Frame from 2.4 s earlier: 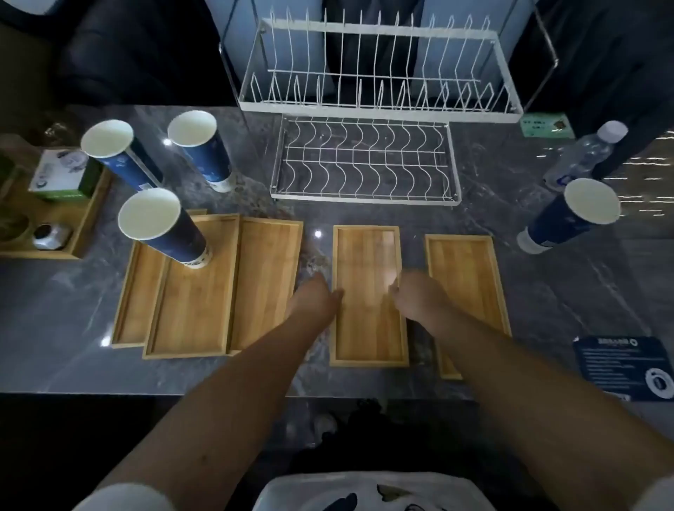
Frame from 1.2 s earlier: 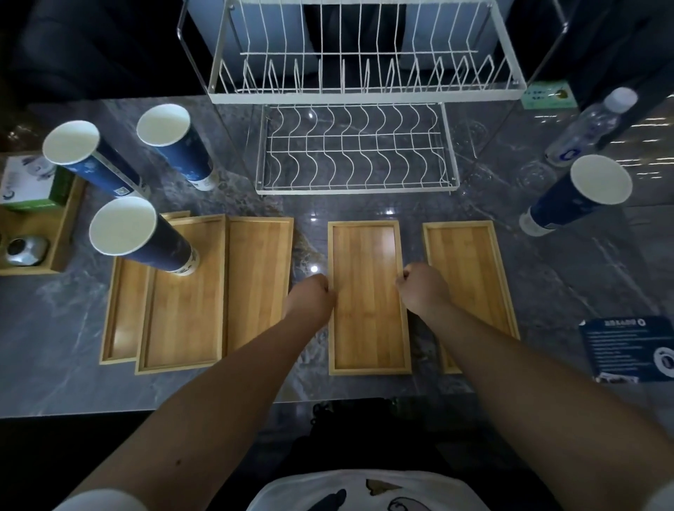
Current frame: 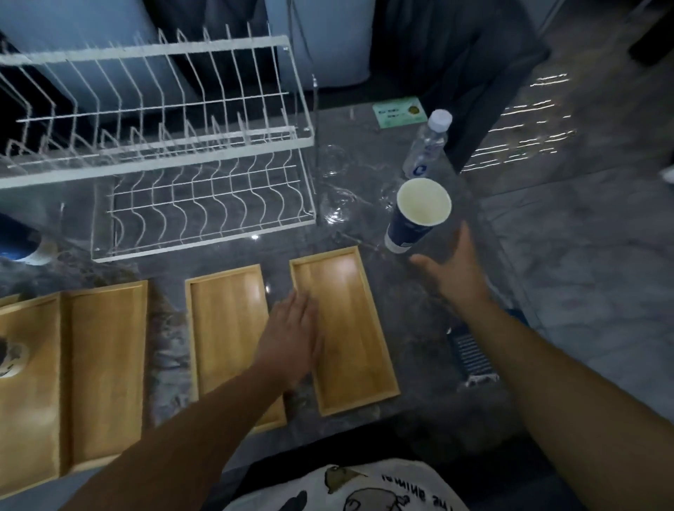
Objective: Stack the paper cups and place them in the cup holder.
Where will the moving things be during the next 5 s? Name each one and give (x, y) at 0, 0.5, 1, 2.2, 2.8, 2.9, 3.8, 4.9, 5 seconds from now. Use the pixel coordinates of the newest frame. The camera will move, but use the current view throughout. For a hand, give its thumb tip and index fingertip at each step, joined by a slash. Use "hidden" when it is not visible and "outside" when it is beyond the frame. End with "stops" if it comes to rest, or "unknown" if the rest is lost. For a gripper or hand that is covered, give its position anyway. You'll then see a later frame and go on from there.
blue paper cup: (417, 215) (415, 213) (382, 215) outside outside outside outside outside outside
blue paper cup: (10, 356) (10, 356) (10, 356) (10, 356) (10, 356) outside outside outside outside
blue paper cup: (21, 242) (21, 242) (21, 242) (21, 242) (21, 242) (21, 242) (21, 242) outside outside
left hand: (321, 330)/(312, 298) (343, 322)/(327, 293) (318, 326)/(307, 293) (8, 449)/outside (10, 449)/outside (5, 450)/outside (7, 452)/outside (20, 452)/(4, 432) (22, 452)/(5, 432)
right hand: (408, 256)/(458, 223) (398, 243)/(419, 211) (364, 256)/(373, 227) outside outside outside outside outside outside

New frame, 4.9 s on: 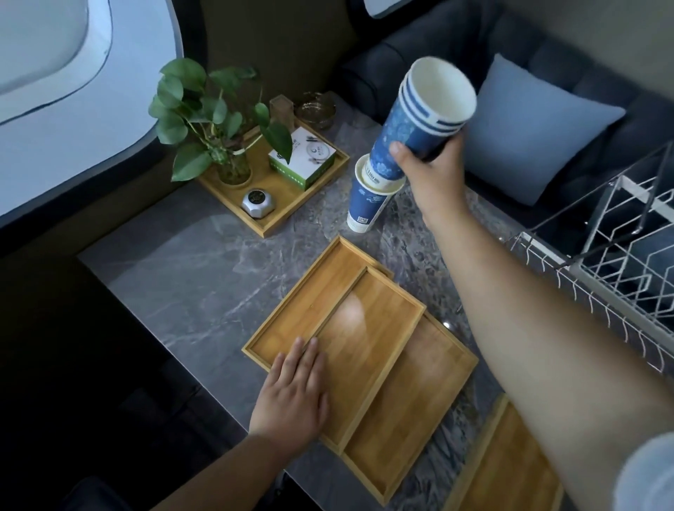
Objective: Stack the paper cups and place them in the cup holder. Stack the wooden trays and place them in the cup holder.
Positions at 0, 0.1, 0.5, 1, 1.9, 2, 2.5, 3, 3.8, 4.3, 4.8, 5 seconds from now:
blue paper cup: (434, 102) (417, 127) (379, 172) (380, 171) outside outside outside outside outside stops
blue paper cup: (424, 116) (410, 141) (375, 185) (374, 183) outside outside outside outside outside stops
blue paper cup: (409, 134) (399, 157) (372, 192) (371, 192) outside outside outside outside outside stops
blue paper cup: (372, 195) (372, 195) (372, 195) (367, 203) outside outside outside stops
rectangular wooden tray: (511, 474) (511, 474) (511, 474) (511, 474) (511, 474) (511, 474) (511, 474) (511, 474) (511, 474) (500, 501) (495, 507) outside
left hand: (325, 396)/(316, 359) (325, 396)/(316, 359) (331, 385)/(322, 349) (330, 385)/(321, 351) (333, 381)/(323, 339) (333, 382)/(323, 342) (328, 375)/(319, 341) (329, 375)/(321, 339) (395, 410)/(397, 372) (477, 471)/(461, 459) (475, 468)/(467, 461) (508, 493)/(500, 498)
right hand: (390, 148)/(426, 128) (382, 168)/(415, 149) (371, 202)/(421, 164) (375, 204)/(384, 184) outside outside outside outside outside outside outside outside

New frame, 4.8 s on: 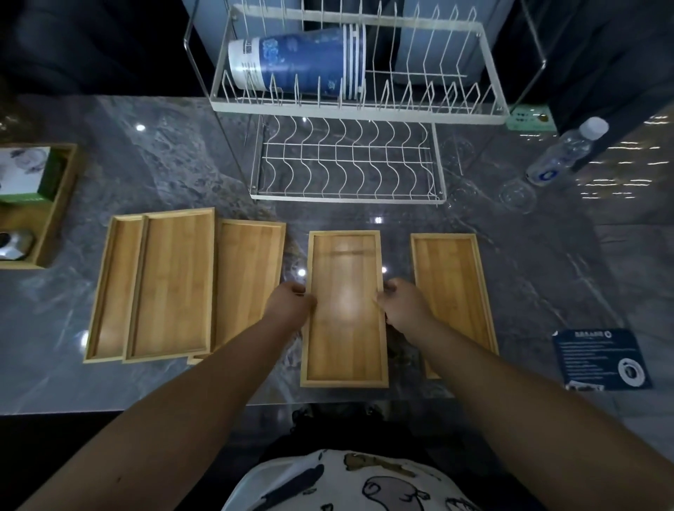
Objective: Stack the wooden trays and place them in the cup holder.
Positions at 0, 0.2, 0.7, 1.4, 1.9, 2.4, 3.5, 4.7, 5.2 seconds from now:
rectangular wooden tray: (344, 307) (353, 303) (370, 267) (350, 316) (348, 315) (395, 305) (465, 300) (462, 299) (443, 303)
rectangular wooden tray: (453, 296) (453, 296) (453, 296) (453, 296) (453, 296) (453, 296) (453, 296) (452, 306) (434, 309)
left hand: (312, 294)/(311, 296) (317, 291)/(318, 298) (306, 269)/(319, 280) (319, 308)/(318, 308) (318, 305)/(319, 312) (355, 298)/(361, 299) (421, 290)/(423, 297) (421, 304)/(426, 281) (397, 309)/(401, 288)
right hand: (374, 290)/(376, 290) (385, 278)/(379, 282) (426, 261)/(410, 266) (381, 309)/(376, 315) (383, 308)/(382, 316) (435, 299)/(433, 310) (490, 292)/(488, 303) (485, 305)/(474, 295) (470, 306)/(454, 288)

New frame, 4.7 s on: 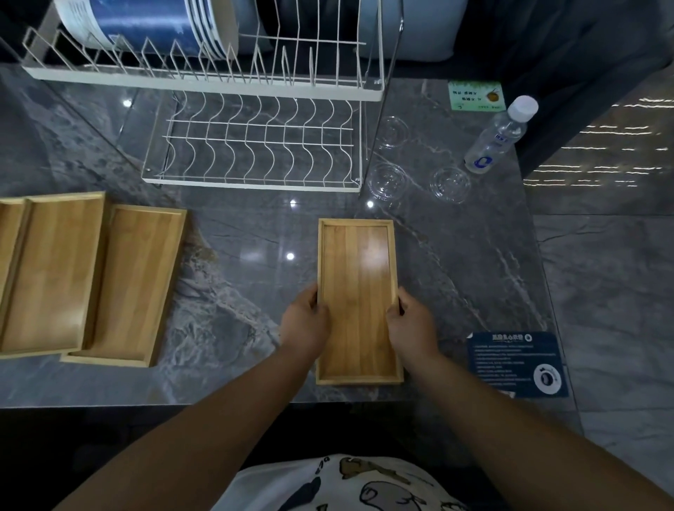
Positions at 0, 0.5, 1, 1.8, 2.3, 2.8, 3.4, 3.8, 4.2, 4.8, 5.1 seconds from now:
rectangular wooden tray: (358, 299) (333, 303) (185, 295) (5, 273) (27, 269) (16, 273) outside outside stops
rectangular wooden tray: (358, 305) (333, 308) (185, 302) (3, 279) (26, 274) (15, 278) outside outside hidden hidden hidden
rectangular wooden tray: (53, 274) (53, 274) (53, 274) hidden hidden (33, 282) (14, 275) (5, 275) hidden hidden hidden
left hand: (319, 303)/(329, 277) (289, 308)/(298, 285) (133, 302)/(136, 279) outside outside outside outside outside outside (86, 265)/(100, 270) (64, 256)/(78, 269)
right hand: (392, 305)/(386, 293) (372, 306)/(360, 286) (232, 287)/(199, 275) (61, 268)/(25, 262) (59, 268)/(37, 254) (50, 273)/(36, 256) (30, 273)/(33, 256) (22, 274)/(27, 258) (150, 260)/(167, 257) (181, 266)/(177, 283) (165, 261)/(168, 261)

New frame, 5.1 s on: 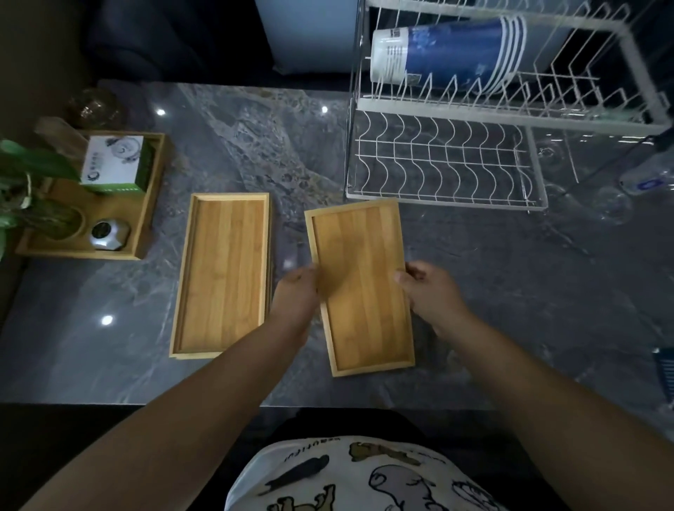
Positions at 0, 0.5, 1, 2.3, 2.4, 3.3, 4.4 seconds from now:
rectangular wooden tray: (361, 287) (368, 286) (380, 301) (326, 284) (306, 278) (203, 271) (210, 273)
left hand: (314, 266)/(327, 278) (338, 282)/(344, 294) (341, 288)/(341, 285) (285, 277)/(289, 280) (267, 268)/(270, 273) (172, 259)/(179, 262) (187, 282)/(201, 274)
right hand: (396, 272)/(393, 272) (425, 290)/(422, 272) (408, 289)/(398, 285) (366, 272)/(370, 281) (352, 266)/(358, 277) (255, 257)/(260, 268) (247, 283)/(248, 269)

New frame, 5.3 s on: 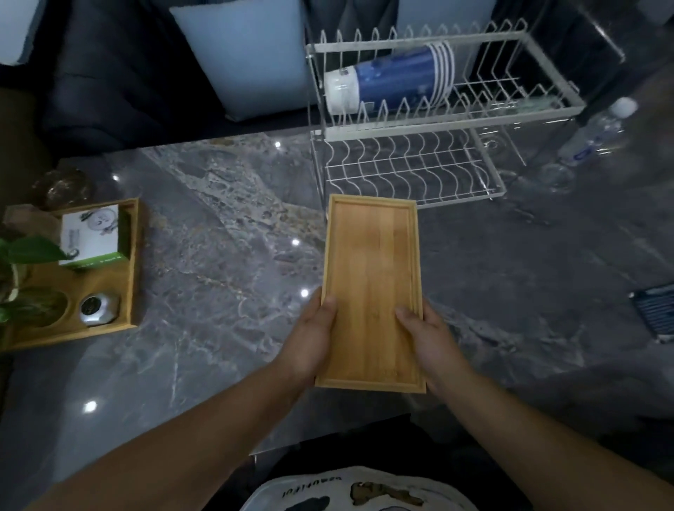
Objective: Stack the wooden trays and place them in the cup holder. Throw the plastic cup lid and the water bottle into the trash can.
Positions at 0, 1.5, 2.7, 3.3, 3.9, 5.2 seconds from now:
rectangular wooden tray: (372, 291) (411, 164) (414, 159) stops
clear plastic cup lid: (556, 177) (556, 177) (556, 177) (556, 177) (556, 177) (533, 174)
left hand: (333, 292)/(344, 286) (384, 156)/(395, 169) (426, 277)/(394, 244) (479, 297)/(465, 261) (561, 251)/(538, 227) (528, 237)/(499, 218)
right hand: (395, 303)/(393, 289) (428, 159)/(425, 158) (482, 254)/(491, 219) (521, 287)/(527, 253) (605, 234)/(600, 208) (532, 190)/(528, 166)

